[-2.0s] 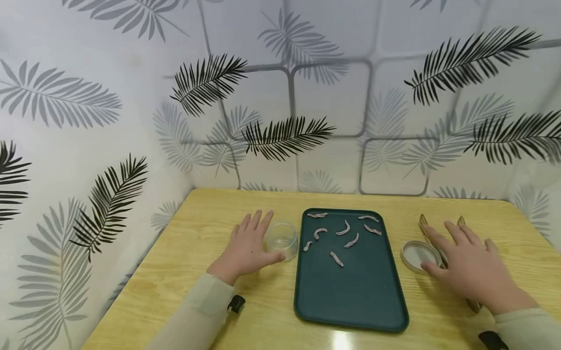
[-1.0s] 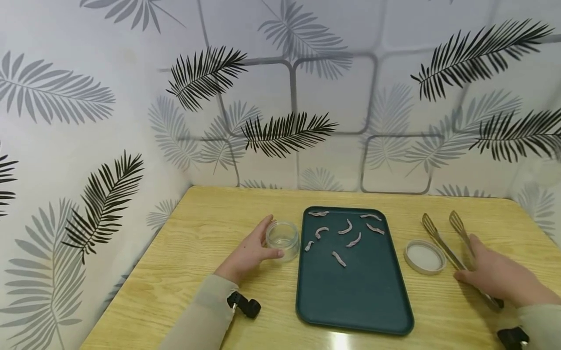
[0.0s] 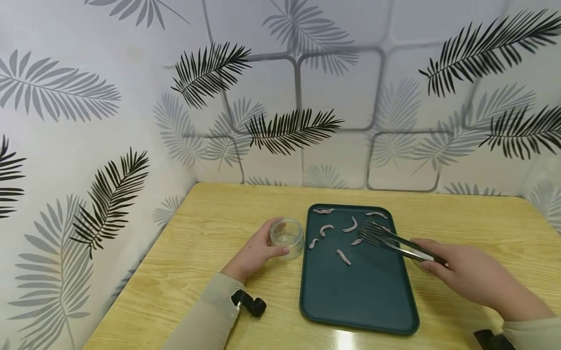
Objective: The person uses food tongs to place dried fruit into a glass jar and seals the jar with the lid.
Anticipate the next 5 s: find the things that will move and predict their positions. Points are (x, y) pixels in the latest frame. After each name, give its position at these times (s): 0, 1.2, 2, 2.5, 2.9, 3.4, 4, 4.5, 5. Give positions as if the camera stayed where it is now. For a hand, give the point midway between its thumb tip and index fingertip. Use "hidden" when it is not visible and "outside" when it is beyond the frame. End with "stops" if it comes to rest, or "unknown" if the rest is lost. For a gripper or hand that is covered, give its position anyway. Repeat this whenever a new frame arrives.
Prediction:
metal food tongs: (403, 246) (373, 255) (330, 227) (332, 229) (345, 234) (347, 245) (351, 251) (354, 245) (337, 233)
straight dried fruit strip: (344, 257) (338, 252) (295, 222) hidden hidden hidden hidden hidden hidden
short dried fruit strip: (313, 243) (313, 243) (313, 243) (313, 243) (313, 243) (313, 243) (313, 241) (314, 239) (298, 222)
right hand: (404, 246) (379, 255) (339, 229) (340, 230) (350, 235) (351, 243) (356, 250) (358, 244) (347, 235)

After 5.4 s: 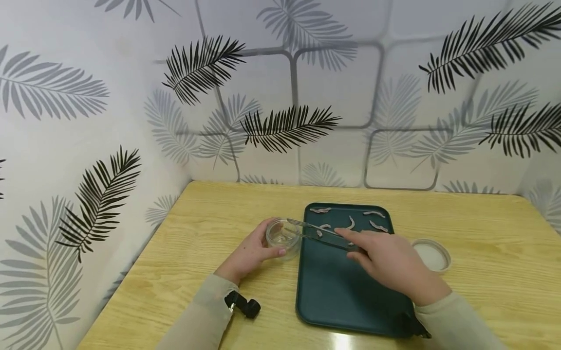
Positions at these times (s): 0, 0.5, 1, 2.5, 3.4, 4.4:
metal food tongs: (331, 237) (351, 219) (355, 231) (353, 242) (337, 233) (359, 231)
hook-shaped dried fruit strip: (323, 227) (323, 227) (323, 227) (314, 235) (294, 226) hidden
right hand: (338, 238) (357, 224) (360, 233) (357, 242) (347, 237) (366, 233)

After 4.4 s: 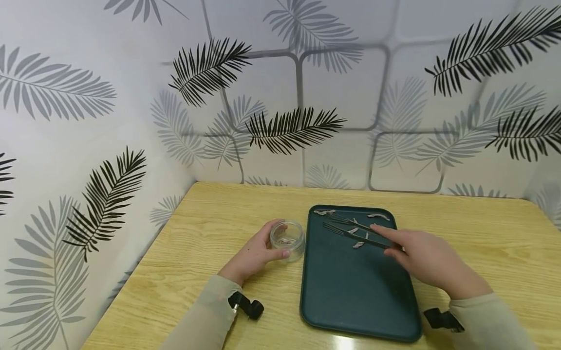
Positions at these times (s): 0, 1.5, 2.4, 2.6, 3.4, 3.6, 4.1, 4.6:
metal food tongs: (364, 233) (387, 239) (382, 235) (380, 233) (344, 227) (337, 229) (335, 236) (350, 229)
curved dried fruit strip: (353, 228) (353, 228) (347, 232) (344, 228) (308, 219) (300, 219) hidden hidden
right hand: (370, 235) (387, 239) (384, 236) (383, 234) (356, 233) (348, 234) (343, 238) (355, 232)

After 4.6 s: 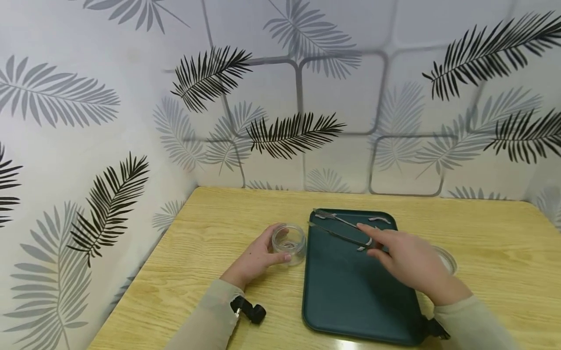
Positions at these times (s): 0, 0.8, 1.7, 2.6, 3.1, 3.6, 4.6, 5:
metal food tongs: (351, 232) (363, 222) (364, 239) (355, 247) (353, 251) (356, 247) (332, 238) (338, 239)
thick dried fruit strip: (324, 216) (324, 216) (328, 228) (317, 247) (317, 247) (318, 243) (293, 231) hidden
right hand: (355, 235) (362, 223) (366, 241) (362, 247) (360, 250) (364, 247) (344, 242) (346, 242)

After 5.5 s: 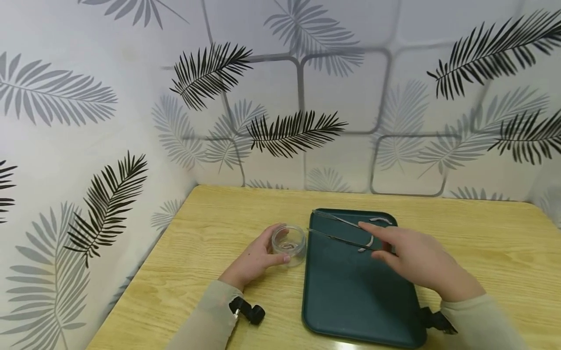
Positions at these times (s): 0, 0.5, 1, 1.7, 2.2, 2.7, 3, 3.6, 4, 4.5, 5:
metal food tongs: (350, 232) (391, 227) (411, 228) (406, 229) (376, 224) (341, 235) (331, 238) (332, 239) (336, 240) (376, 240) (401, 253)
arched dried fruit strip: (380, 219) (380, 219) (380, 219) (371, 217) (340, 214) (303, 224) (292, 227) (292, 233) hidden hidden hidden
right hand: (359, 236) (389, 230) (409, 231) (405, 230) (381, 228) (351, 238) (341, 241) (341, 241) (344, 241) (381, 243) (404, 256)

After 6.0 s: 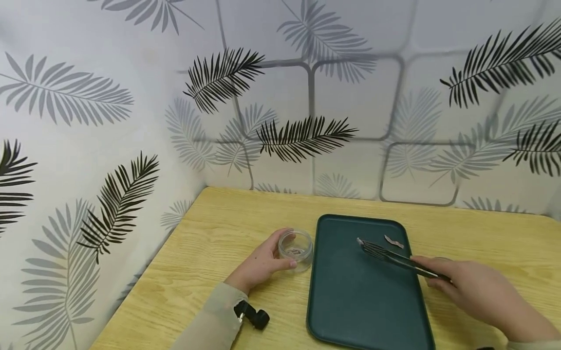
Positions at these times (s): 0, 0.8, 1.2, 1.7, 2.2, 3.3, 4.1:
metal food tongs: (403, 262) (343, 250) (344, 247) (369, 248) (391, 251) (428, 253) (428, 252)
slightly bent dried fruit strip: (364, 244) (300, 236) (298, 240) hidden hidden hidden hidden
right hand: (408, 264) (352, 252) (355, 249) (375, 249) (396, 253) (429, 255) (429, 255)

